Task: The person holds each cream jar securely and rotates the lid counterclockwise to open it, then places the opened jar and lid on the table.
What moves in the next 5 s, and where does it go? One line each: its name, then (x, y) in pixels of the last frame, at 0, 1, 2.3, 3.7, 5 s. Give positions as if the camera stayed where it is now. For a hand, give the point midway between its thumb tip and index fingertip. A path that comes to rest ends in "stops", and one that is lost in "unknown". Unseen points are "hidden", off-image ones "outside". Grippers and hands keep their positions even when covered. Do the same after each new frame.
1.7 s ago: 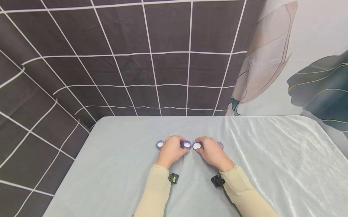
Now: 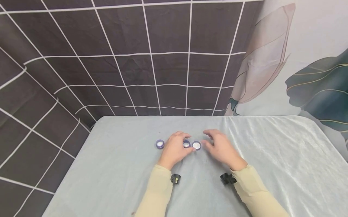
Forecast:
left hand: (195, 143) (211, 144) (220, 148) (218, 145) (216, 142)
right hand: (206, 137) (218, 136) (219, 142) (218, 143) (217, 138)

